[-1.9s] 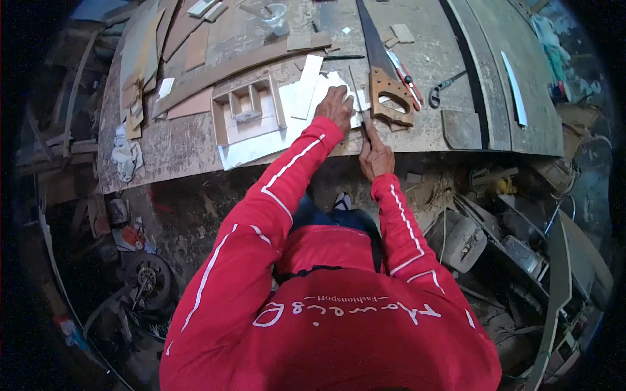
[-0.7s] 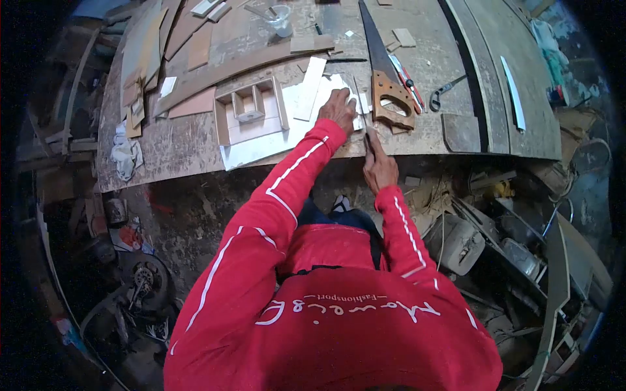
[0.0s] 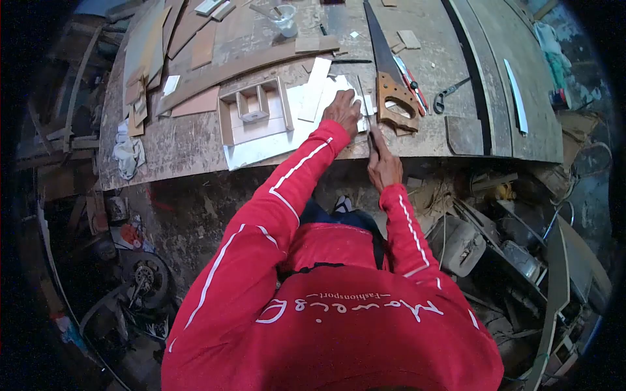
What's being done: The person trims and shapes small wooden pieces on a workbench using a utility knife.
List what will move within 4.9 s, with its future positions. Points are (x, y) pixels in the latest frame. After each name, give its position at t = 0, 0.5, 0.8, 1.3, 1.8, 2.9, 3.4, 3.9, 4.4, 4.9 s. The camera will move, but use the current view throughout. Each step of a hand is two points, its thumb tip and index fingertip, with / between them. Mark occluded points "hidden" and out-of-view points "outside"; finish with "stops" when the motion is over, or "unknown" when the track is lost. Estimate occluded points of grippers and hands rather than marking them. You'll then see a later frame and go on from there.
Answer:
small blue-bladed hacksaw with dark handle: (370, 123) (370, 125) (372, 130) (368, 117) (369, 118) (368, 119) (372, 133) (369, 120) (374, 138) (375, 139)
right hand: (374, 150)/(376, 124) (375, 152)/(375, 128) (379, 158)/(378, 131) (374, 143)/(374, 120) (373, 145)/(374, 119) (376, 144)/(374, 122) (379, 161)/(379, 137) (376, 147)/(376, 123) (379, 160)/(378, 136) (380, 165)/(380, 139)

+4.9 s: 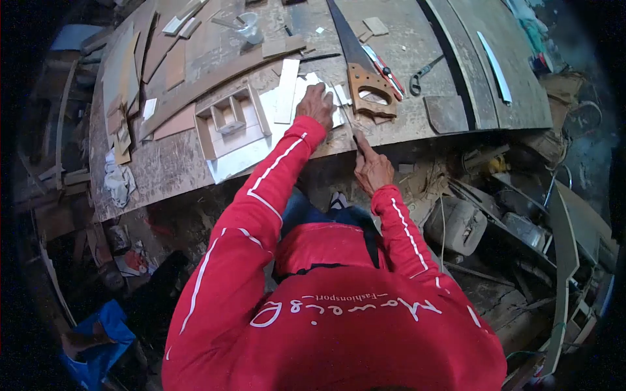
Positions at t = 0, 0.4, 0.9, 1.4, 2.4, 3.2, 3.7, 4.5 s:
small blue-bladed hacksaw with dark handle: (353, 131) (344, 114) (344, 113) (349, 125) (345, 115) (351, 128) (356, 133) (357, 139)
right hand: (362, 156)/(357, 131) (355, 142)/(351, 117) (353, 136)/(351, 112) (358, 149)/(354, 124) (354, 142)/(351, 117) (358, 152)/(356, 127) (364, 157)/(362, 134) (360, 166)/(362, 140)

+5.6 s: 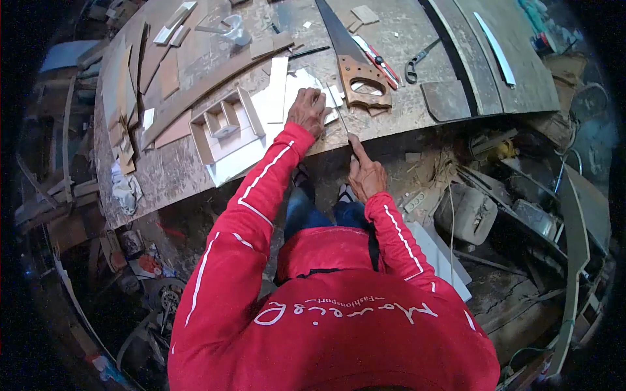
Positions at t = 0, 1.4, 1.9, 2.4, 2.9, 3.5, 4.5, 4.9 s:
small blue-bladed hacksaw with dark handle: (348, 134) (342, 118) (348, 133) (340, 116) (348, 127) (343, 121) (382, 138) (365, 87)
left hand: (329, 109)/(325, 97) (329, 109)/(324, 99) (329, 109)/(325, 97) (328, 110)/(324, 98) (328, 107)/(324, 96) (327, 107)/(323, 98) (329, 105)/(325, 81) (330, 114)/(333, 95)
right hand: (355, 161)/(353, 136) (353, 147)/(349, 123) (355, 156)/(353, 134) (351, 140)/(346, 118) (358, 152)/(355, 128) (352, 149)/(350, 126) (369, 158)/(371, 165) (346, 110)/(350, 118)

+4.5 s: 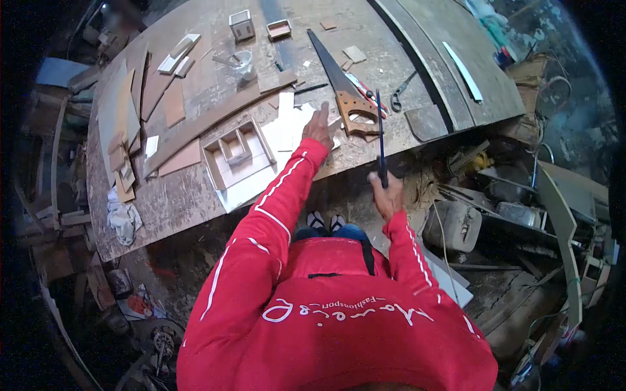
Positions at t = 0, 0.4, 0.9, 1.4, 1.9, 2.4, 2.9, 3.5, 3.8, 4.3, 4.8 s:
small blue-bladed hacksaw with dark handle: (382, 156) (369, 114) (374, 123) (356, 131) (378, 141) (387, 85) stops
red utility knife: (367, 94) (367, 94) (367, 94) (367, 94) (367, 94) (367, 94) (364, 91) (353, 104) (339, 133) (331, 132) (327, 130)
small white-faced wood piece: (335, 125) (338, 133) (339, 136) (328, 130) (325, 125) (320, 131) (320, 127) (316, 129) stops
left hand: (333, 134)/(329, 113) (337, 140)/(338, 124) (339, 139)/(339, 127) (326, 131)/(324, 126) (323, 125)/(320, 120) (322, 142)/(323, 132) (323, 141)/(323, 124) (317, 137)/(305, 118) (313, 132)/(305, 127) (311, 128)/(306, 134) (311, 122)/(305, 129)
right hand: (373, 175)/(374, 181) (354, 135)/(355, 142) (353, 134)/(351, 143) (359, 147)/(357, 146) (378, 150)/(382, 138) (387, 99)/(395, 87) (368, 96)/(373, 93) (352, 110)/(360, 105) (341, 142)/(347, 141) (338, 142)/(335, 126) (335, 140)/(329, 122)

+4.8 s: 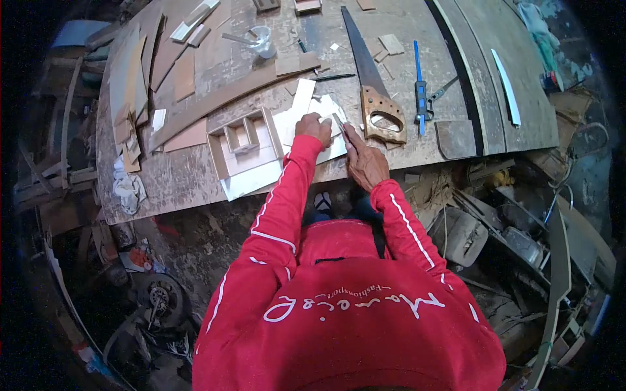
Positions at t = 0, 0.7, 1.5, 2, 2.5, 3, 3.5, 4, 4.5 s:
red utility knife: (344, 132) (342, 130) (341, 136) (353, 142) (342, 133) (346, 140) (370, 131) (364, 139) (362, 164)
small white-faced wood piece: (332, 126) (332, 125) (333, 128) (333, 125) (332, 126) (332, 126) (344, 134) (345, 165) (336, 149)
left hand: (329, 119)/(321, 124) (327, 120)/(321, 121) (326, 120)/(322, 123) (327, 118)/(321, 124) (326, 122)/(321, 125) (326, 120)/(320, 126) (333, 130)/(335, 128) (340, 162)/(339, 148) (332, 143)/(328, 144)
right hand: (351, 148)/(348, 125) (348, 144)/(347, 123) (348, 152)/(344, 129) (359, 162)/(356, 138) (349, 149)/(346, 127) (349, 156)/(349, 135) (360, 140)/(358, 147) (354, 155)/(352, 150) (362, 176)/(366, 162)

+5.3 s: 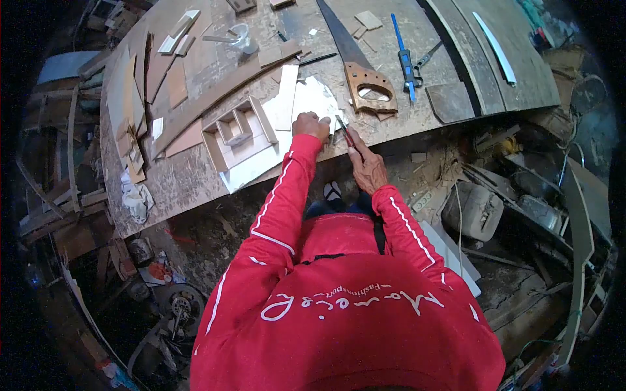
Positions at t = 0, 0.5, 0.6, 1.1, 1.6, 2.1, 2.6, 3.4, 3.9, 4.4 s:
red utility knife: (348, 137) (360, 130) (364, 131) (364, 142) (361, 149) (358, 146) (357, 133) (347, 132) (344, 131) (342, 132)
small white-faced wood piece: (330, 125) (328, 132) (328, 133) (330, 137) (339, 145) (333, 137) (330, 122) (332, 124) (333, 127) (331, 121)
left hand: (328, 119)/(318, 123) (325, 124)/(319, 126) (326, 124)/(326, 126) (336, 134)/(339, 130) (339, 141)/(347, 142) (336, 132)/(340, 130) (331, 121)/(324, 116) (330, 122)/(320, 120) (335, 123)/(321, 112) (330, 124)/(333, 116)
right hand: (353, 150)/(352, 126) (359, 143)/(354, 142) (360, 144)/(356, 148) (363, 151)/(367, 157) (357, 151)/(368, 152) (357, 145)/(366, 147) (356, 141)/(364, 140) (346, 149)/(352, 143) (343, 141)/(350, 137) (340, 141)/(346, 138)

